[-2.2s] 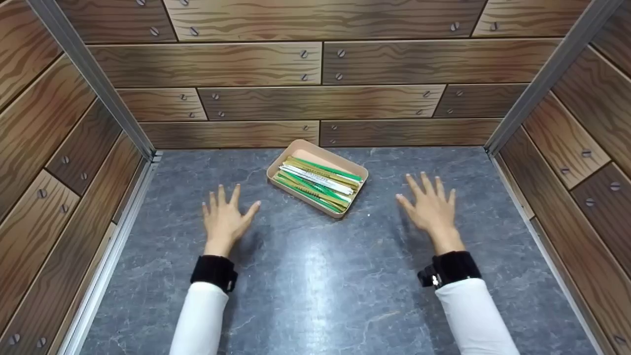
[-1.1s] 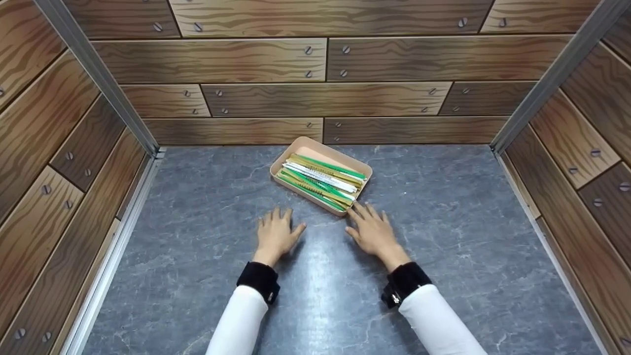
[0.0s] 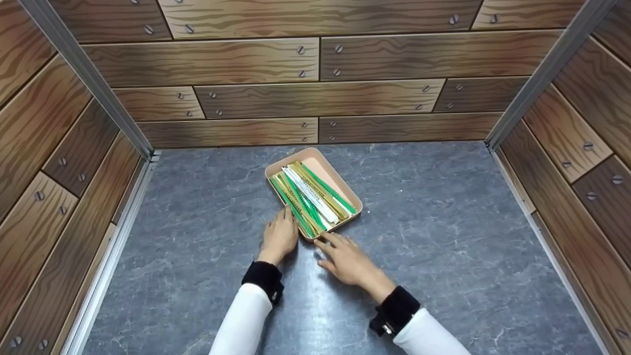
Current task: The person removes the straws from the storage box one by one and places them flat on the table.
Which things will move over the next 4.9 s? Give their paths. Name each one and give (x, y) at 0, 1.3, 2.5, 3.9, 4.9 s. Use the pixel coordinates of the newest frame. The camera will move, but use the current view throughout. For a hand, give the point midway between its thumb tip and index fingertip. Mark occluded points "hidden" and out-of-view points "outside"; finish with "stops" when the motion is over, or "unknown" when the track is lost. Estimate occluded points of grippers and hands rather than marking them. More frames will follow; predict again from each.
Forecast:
tan plastic storage tray: (314, 194) (323, 238) stops
gold wrapped straw: hidden (333, 238) (334, 235) (423, 222) (428, 229)
left hand: (303, 215) (301, 244) (298, 224) stops
right hand: (326, 253) (337, 245) (342, 229) (427, 220) (411, 216)

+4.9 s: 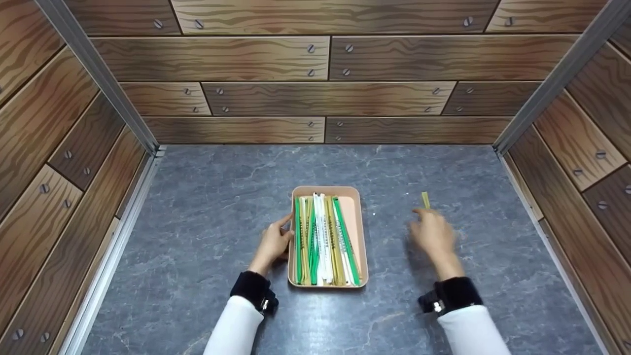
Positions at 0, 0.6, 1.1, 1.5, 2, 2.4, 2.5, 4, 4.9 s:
white wrapped straw: hidden hidden (325, 237) (324, 236) (337, 232) (374, 222) (386, 220) (444, 229) (442, 230)
right hand: (418, 220) (333, 244) (331, 248) (336, 246) (346, 240) (384, 227) (398, 226) (452, 234) (392, 230)

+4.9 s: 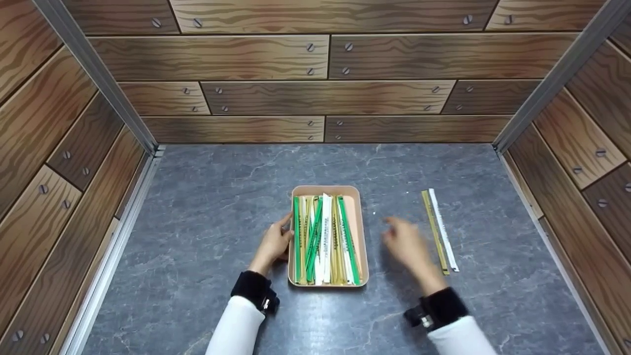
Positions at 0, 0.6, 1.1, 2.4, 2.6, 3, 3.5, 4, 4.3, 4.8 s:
green wrapped straw: (314, 239) (314, 239) (316, 239) (376, 227) (404, 226) (424, 227) (429, 231) stops
right hand: (393, 229) (331, 249) (324, 251) (388, 236) (414, 236) (435, 235) (438, 240) (437, 235) (407, 230) (351, 240)

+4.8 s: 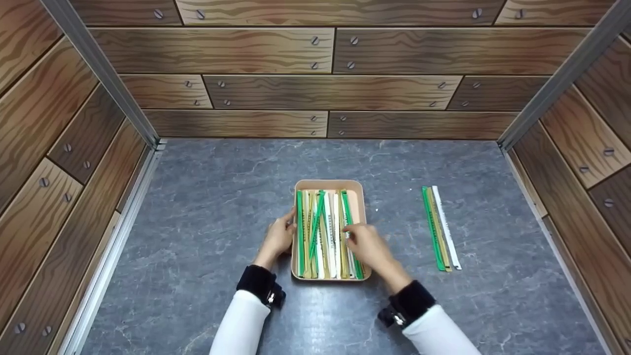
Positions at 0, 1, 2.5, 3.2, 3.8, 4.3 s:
white wrapped straw: (331, 235) (333, 235) (363, 223) (427, 229) stops
right hand: (354, 237) (342, 241) (375, 231) (434, 236) (432, 238) (391, 235)

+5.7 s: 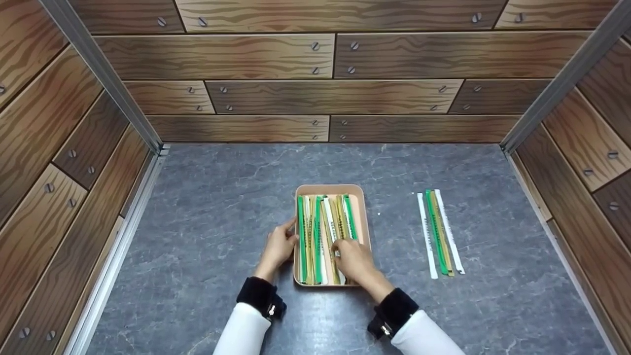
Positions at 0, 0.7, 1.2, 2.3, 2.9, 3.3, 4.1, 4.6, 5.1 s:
white wrapped straw: (333, 238) (340, 239) (368, 225) (433, 233) stops
right hand: (343, 256) (348, 249) (379, 237) (443, 244) (406, 237) (358, 242) (355, 249) stops

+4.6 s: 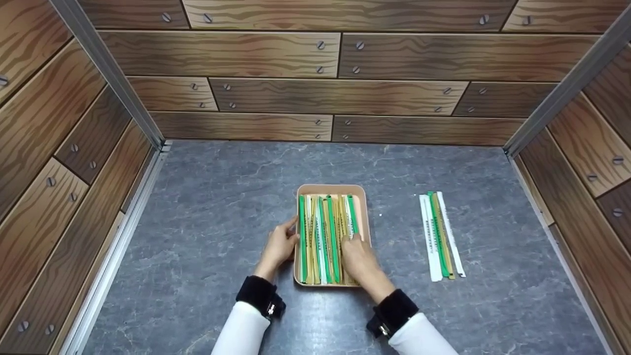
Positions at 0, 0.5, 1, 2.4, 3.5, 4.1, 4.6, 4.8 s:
gold wrapped straw: (346, 238) (347, 238) (344, 236) (449, 232) (454, 236) stops
right hand: (356, 250) (355, 251) (350, 247) (455, 237) (460, 244) (410, 230) (362, 239) (358, 244)

